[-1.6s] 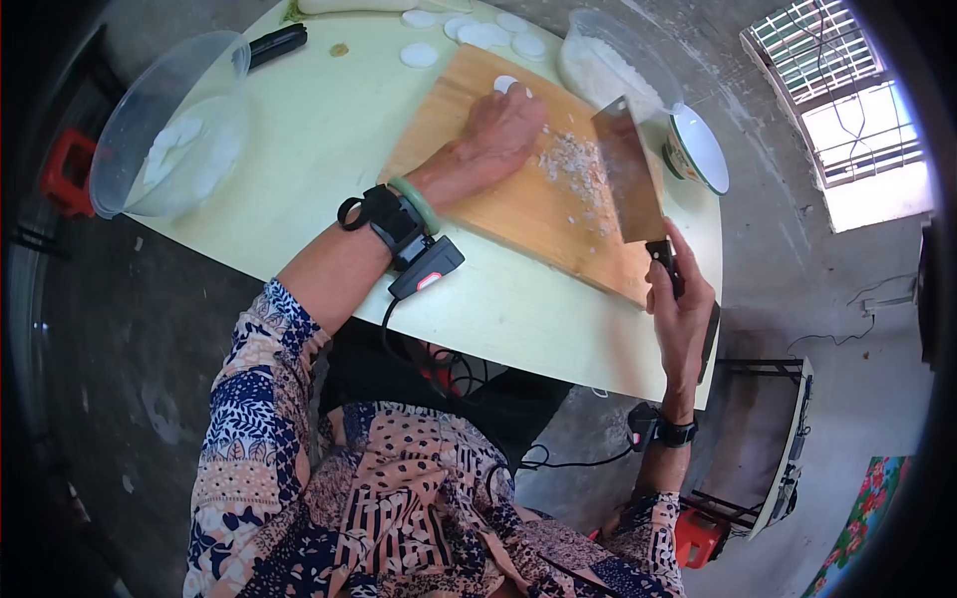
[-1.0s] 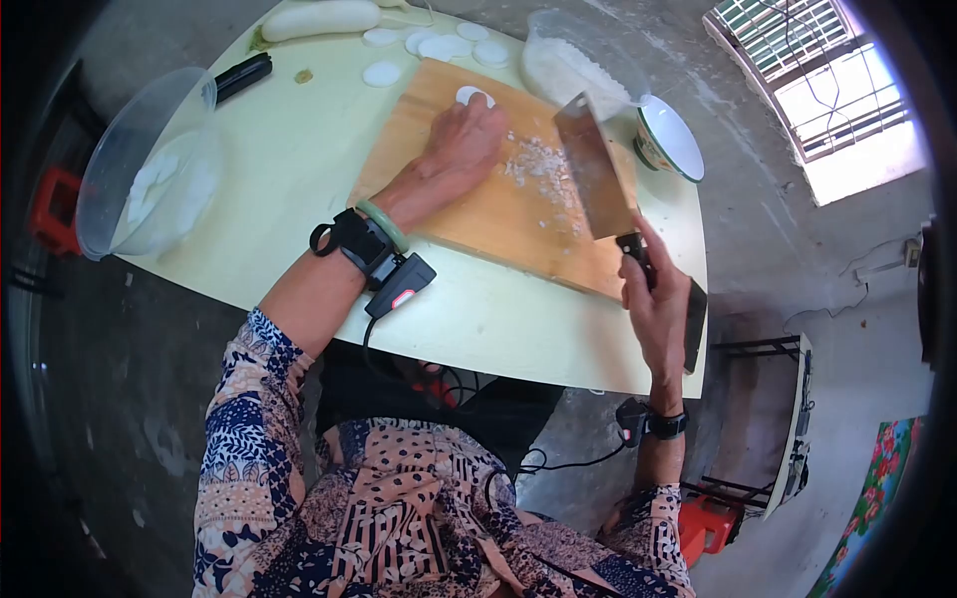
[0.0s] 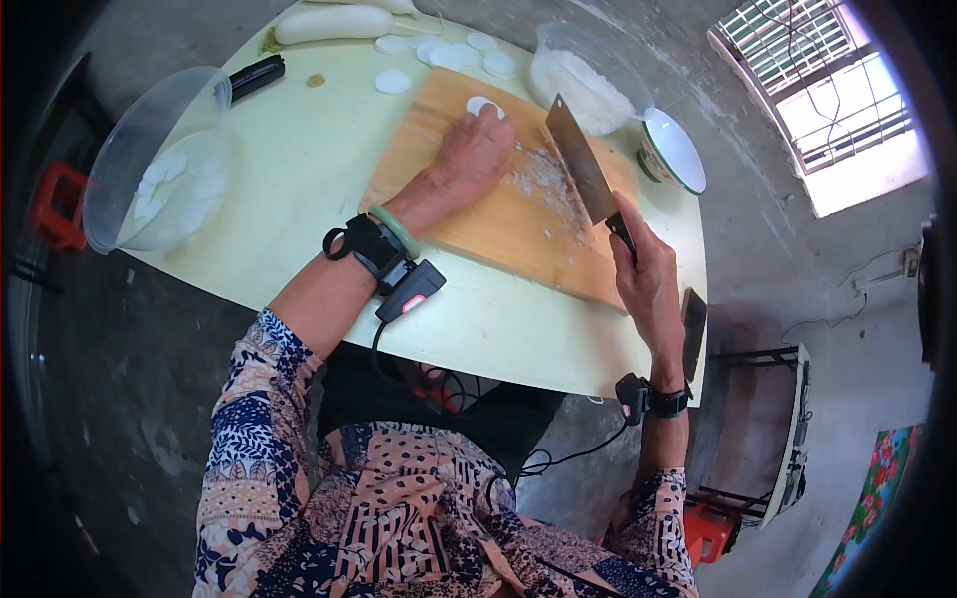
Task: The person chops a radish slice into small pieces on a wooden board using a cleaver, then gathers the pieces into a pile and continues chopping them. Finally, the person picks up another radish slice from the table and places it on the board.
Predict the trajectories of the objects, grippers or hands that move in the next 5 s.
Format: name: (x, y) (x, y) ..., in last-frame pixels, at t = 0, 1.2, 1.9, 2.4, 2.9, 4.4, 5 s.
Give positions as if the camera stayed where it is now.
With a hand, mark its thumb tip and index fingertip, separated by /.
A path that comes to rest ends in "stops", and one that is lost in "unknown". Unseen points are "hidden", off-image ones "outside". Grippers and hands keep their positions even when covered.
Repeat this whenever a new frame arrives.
steel cleaver with black handle: (585, 170) (580, 178) (590, 187) (606, 198) (617, 213) (589, 190) (614, 195)
right hand: (618, 243)/(616, 199) (610, 262)/(615, 215) (618, 269)/(627, 222) (634, 278)/(643, 235) (643, 291)/(655, 248) (618, 278)/(631, 229) (635, 271)/(641, 226)

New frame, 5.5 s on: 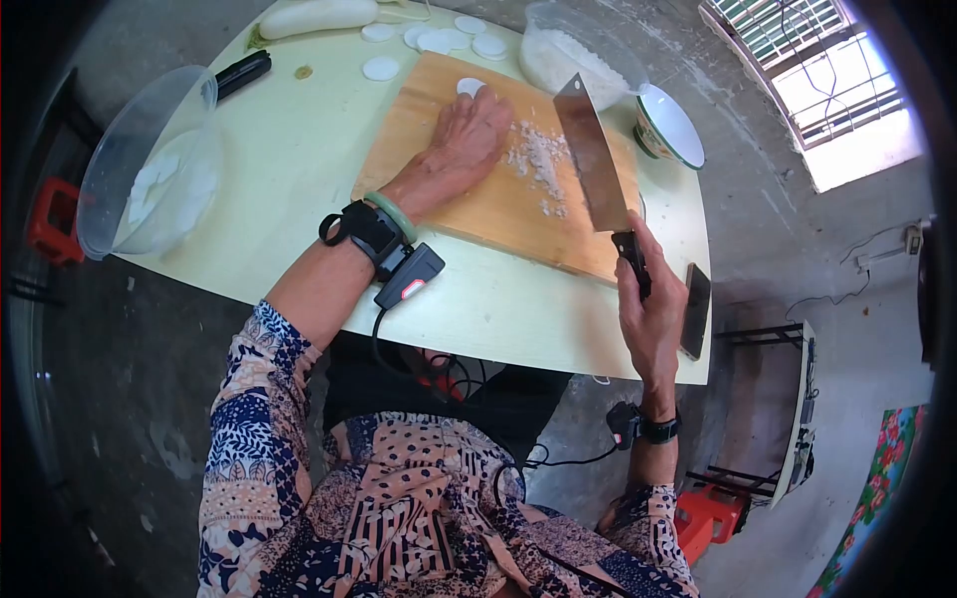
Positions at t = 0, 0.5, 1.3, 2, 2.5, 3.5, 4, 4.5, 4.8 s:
steel cleaver with black handle: (595, 166) (580, 176) (572, 184) (573, 188) (569, 170) (569, 153) (567, 152) (569, 185) (625, 194)
chopped white radish pieces: (540, 160) (540, 160) (540, 160) (540, 160) (540, 160) (540, 160) (540, 160) (550, 169) (568, 174)
left hand: (499, 124)/(497, 116) (501, 125)/(495, 119) (499, 122)/(494, 118) (501, 123)/(495, 118) (499, 124)/(493, 120) (497, 119)/(490, 118) (487, 107)/(484, 105) (488, 98)/(489, 92) (489, 105)/(493, 97)
right hand: (624, 265)/(633, 215) (620, 267)/(625, 220) (617, 276)/(619, 229) (620, 275)/(622, 228) (622, 250)/(623, 205) (618, 238)/(620, 191) (610, 242)/(612, 194) (606, 259)/(607, 220) (649, 277)/(656, 237)

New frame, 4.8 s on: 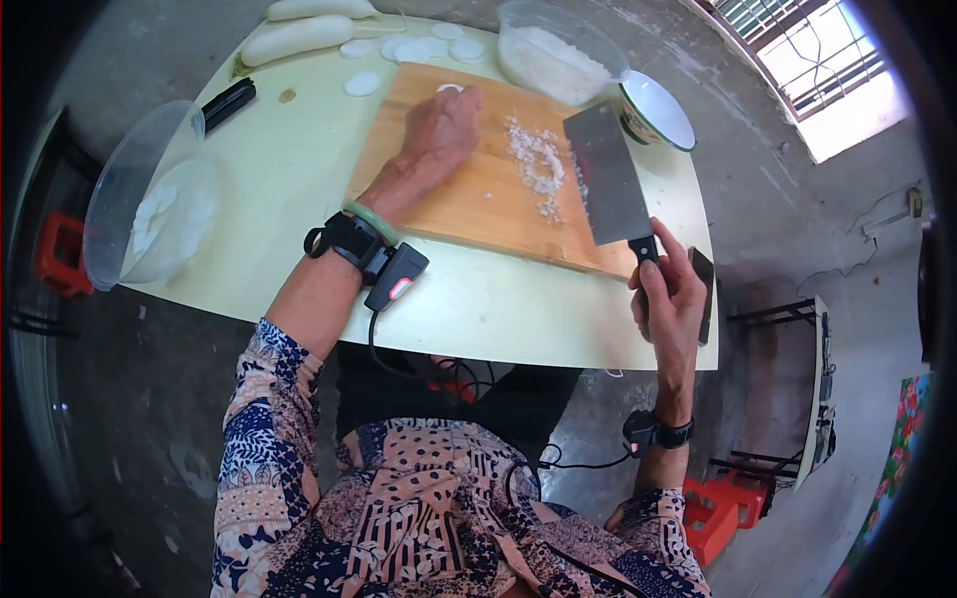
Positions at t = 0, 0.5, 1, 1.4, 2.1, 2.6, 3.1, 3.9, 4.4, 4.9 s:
steel cleaver with black handle: (610, 184) (590, 160) (584, 161) (583, 156) (554, 165) (570, 167) (558, 163) (555, 162) (560, 179) (544, 201)
right hand: (641, 265)/(647, 224) (627, 251)/(631, 205) (623, 232)/(625, 186) (625, 249)/(627, 199) (606, 248)/(605, 203) (608, 256)/(614, 215) (613, 247)/(610, 196) (608, 241)/(606, 194) (616, 262)/(618, 213) (603, 288)/(600, 244)

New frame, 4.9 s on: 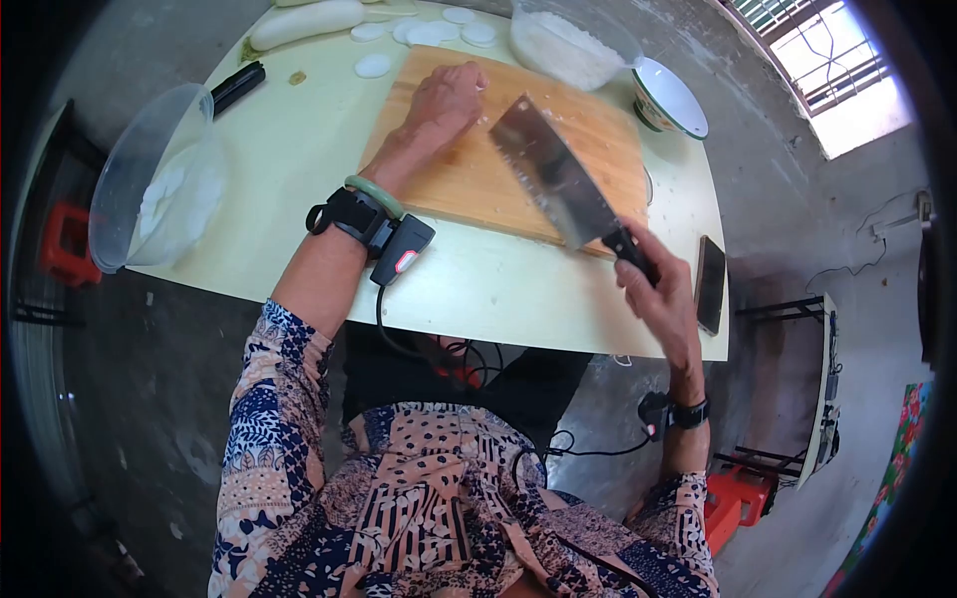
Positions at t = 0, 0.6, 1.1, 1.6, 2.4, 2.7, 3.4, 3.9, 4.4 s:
steel cleaver with black handle: (559, 179) (601, 155) (608, 144) (614, 146) (601, 137) (600, 138) (582, 145) (581, 151) (596, 160)
left hand: (467, 86)/(476, 77) (471, 90)/(478, 83) (483, 95)/(483, 92) stops
right hand: (619, 270)/(615, 224) (648, 242)/(649, 200) (649, 231)/(659, 184) (648, 233)/(656, 189) (635, 231)/(647, 183) (635, 234)/(644, 187) (621, 246)/(629, 195) (624, 249)/(629, 204) (628, 239)/(630, 207)

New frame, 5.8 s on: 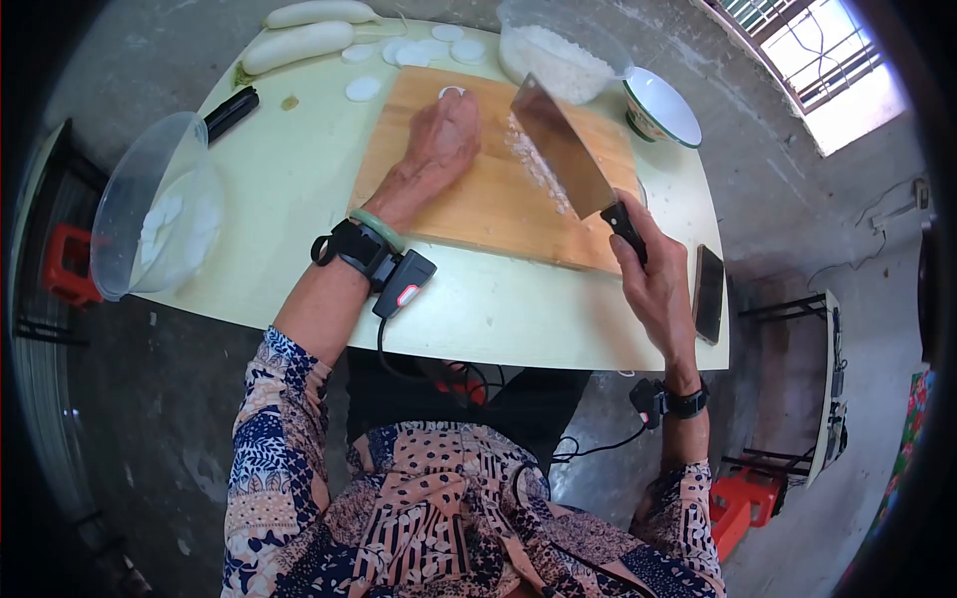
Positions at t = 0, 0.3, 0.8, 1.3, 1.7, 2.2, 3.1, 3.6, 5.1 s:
steel cleaver with black handle: (568, 155) (601, 156) (648, 230) (630, 222) (576, 161) (564, 148) (623, 161) (570, 176) (584, 173)
left hand: (471, 111)/(466, 110) (479, 116)/(481, 108) (533, 135)/(545, 122) (506, 113)/(525, 108) (489, 111)/(504, 103) (455, 90)/(471, 67) (511, 132)/(528, 126) (435, 80)/(449, 57) (456, 88)/(477, 71)
right hand: (619, 244)/(619, 194) (636, 250)/(645, 204) (660, 314)/(664, 282) (645, 298)/(648, 266) (605, 261)/(615, 212) (602, 251)/(612, 190) (643, 232)/(650, 183) (616, 260)/(607, 195) (624, 260)/(632, 224)

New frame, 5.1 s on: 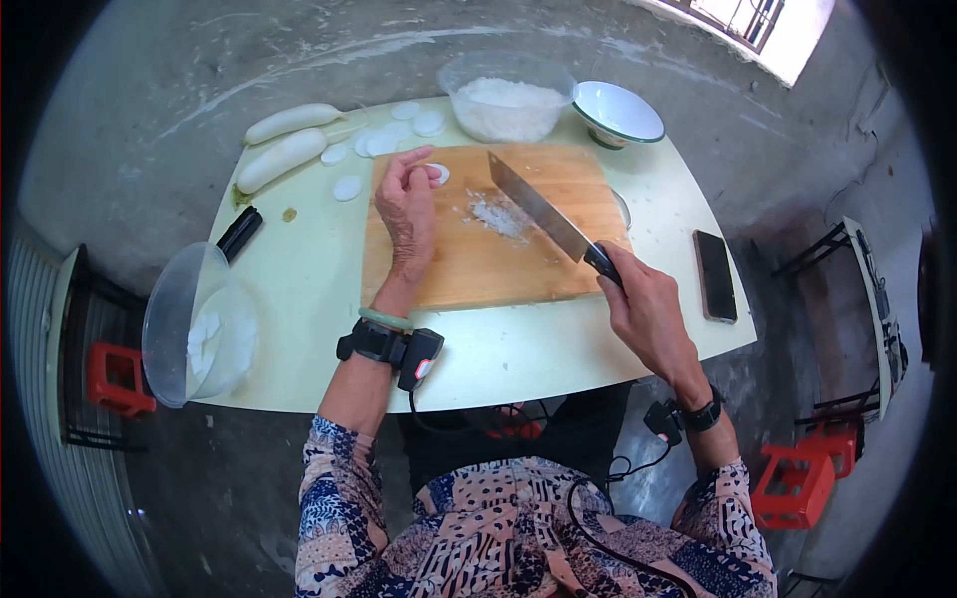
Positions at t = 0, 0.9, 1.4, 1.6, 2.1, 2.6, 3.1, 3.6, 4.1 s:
steel cleaver with black handle: (544, 214) (513, 225) (501, 233) (507, 220) (527, 201) (519, 211) (504, 226) (503, 230) (499, 245)
left hand: (415, 171)/(428, 149) (407, 166)/(417, 143) (392, 166)/(401, 141) (392, 167)/(401, 142) (403, 168)/(412, 146) (407, 167)/(417, 147) (396, 165)/(408, 141) (402, 164)/(413, 144) (406, 165)/(418, 145)
right hand: (604, 280)/(602, 245) (583, 294)/(578, 256) (575, 298)/(569, 261) (580, 293)/(574, 254) (592, 272)/(590, 235) (588, 279)/(583, 243) (575, 293)/(569, 259) (574, 294)/(569, 258) (577, 307)/(570, 274)

